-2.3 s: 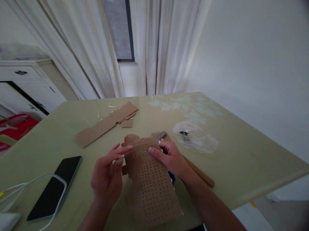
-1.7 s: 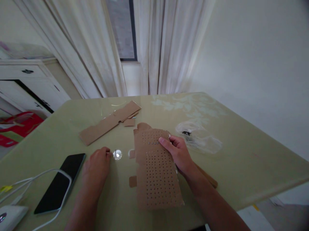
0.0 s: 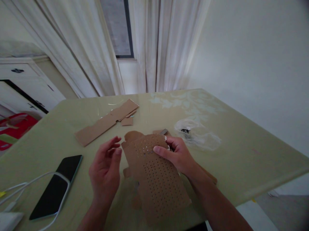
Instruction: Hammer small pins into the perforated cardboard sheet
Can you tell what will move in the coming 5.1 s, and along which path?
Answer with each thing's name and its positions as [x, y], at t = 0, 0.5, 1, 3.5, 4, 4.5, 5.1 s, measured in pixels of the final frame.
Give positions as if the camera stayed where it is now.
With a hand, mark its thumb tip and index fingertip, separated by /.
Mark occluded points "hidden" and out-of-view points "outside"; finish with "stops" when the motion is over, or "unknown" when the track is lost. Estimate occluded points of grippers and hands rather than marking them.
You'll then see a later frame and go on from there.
perforated cardboard sheet: [154, 175] [156, 182] [155, 183] hidden [152, 178] [156, 173] [155, 177]
small metal pin: hidden [142, 156] [126, 169] hidden hidden hidden hidden
small metal pin: hidden hidden hidden [145, 159] [105, 155] [103, 154] hidden
left hand: [119, 152]/[118, 143] [137, 159]/[142, 157] [128, 164]/[131, 167] [140, 163]/[143, 158] [105, 154]/[106, 152] [100, 153]/[101, 151] [127, 155]/[130, 152]
right hand: [154, 148]/[151, 150] [151, 151]/[153, 157] [150, 151]/[154, 160] unknown

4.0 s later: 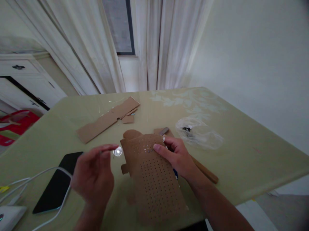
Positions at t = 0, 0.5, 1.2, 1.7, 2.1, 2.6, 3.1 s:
perforated cardboard sheet: [154, 176] [157, 171] [157, 175] [155, 189] [151, 188] [156, 183] [152, 179]
small metal pin: hidden hidden hidden hidden hidden [144, 161] [122, 168]
left hand: [107, 151]/[107, 150] [102, 150]/[102, 148] [129, 152]/[132, 150] unknown
right hand: [154, 146]/[152, 152] [159, 139]/[156, 143] [158, 147]/[154, 144] [156, 163]/[150, 156] [150, 164]/[147, 159] [150, 156]/[153, 158] [150, 152]/[153, 157]

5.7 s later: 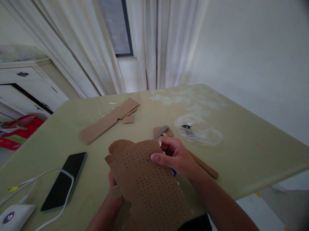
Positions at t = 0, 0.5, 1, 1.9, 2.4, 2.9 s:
perforated cardboard sheet: [149, 184] [149, 185] [149, 186] [151, 179] [151, 184] [151, 171]
small metal pin: hidden hidden hidden [145, 159] [144, 160] [109, 148]
right hand: [152, 159]/[154, 155] [151, 160]/[154, 156] [147, 162]/[158, 157] [145, 159]/[154, 157] [145, 163]/[153, 160] [150, 148]/[156, 149]

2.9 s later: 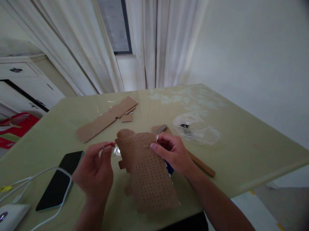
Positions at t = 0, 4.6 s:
perforated cardboard sheet: [149, 171] [144, 183]

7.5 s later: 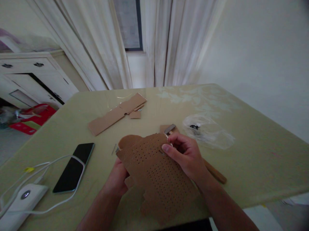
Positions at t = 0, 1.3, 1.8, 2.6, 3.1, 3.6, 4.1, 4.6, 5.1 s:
perforated cardboard sheet: [156, 176] [158, 175] [158, 181] [160, 175] [162, 161] [163, 159] [160, 164] [153, 182] [158, 179]
small metal pin: hidden hidden [154, 158] [128, 159] [111, 144] [115, 146] hidden hidden hidden
right hand: [162, 145]/[167, 147] [163, 145]/[167, 146] [156, 157]/[162, 156] [162, 147]/[168, 149] [167, 136]/[171, 136] [168, 134]/[173, 136] [170, 137]/[171, 136] [166, 153]/[168, 150] [164, 147]/[167, 147]

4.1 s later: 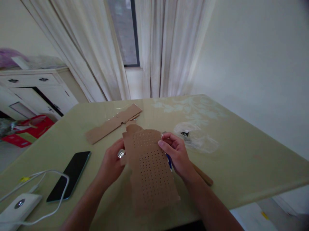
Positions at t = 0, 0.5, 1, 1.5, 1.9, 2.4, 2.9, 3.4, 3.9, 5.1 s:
perforated cardboard sheet: [150, 168] [142, 182] [147, 179] [150, 183] [153, 169] [163, 171] [165, 171] [162, 174] [163, 175] [161, 179]
small metal pin: hidden hidden hidden [146, 160] [114, 151] [117, 140] [116, 143] [120, 144] [131, 146] [140, 155]
right hand: [158, 142]/[161, 142] [153, 155]/[157, 154] [152, 150]/[157, 151] [146, 159]/[152, 156] [160, 141]/[164, 142] [161, 142]/[166, 142] [161, 142]/[166, 146] [158, 144]/[164, 146] [159, 144]/[160, 148] [157, 145]/[167, 151]

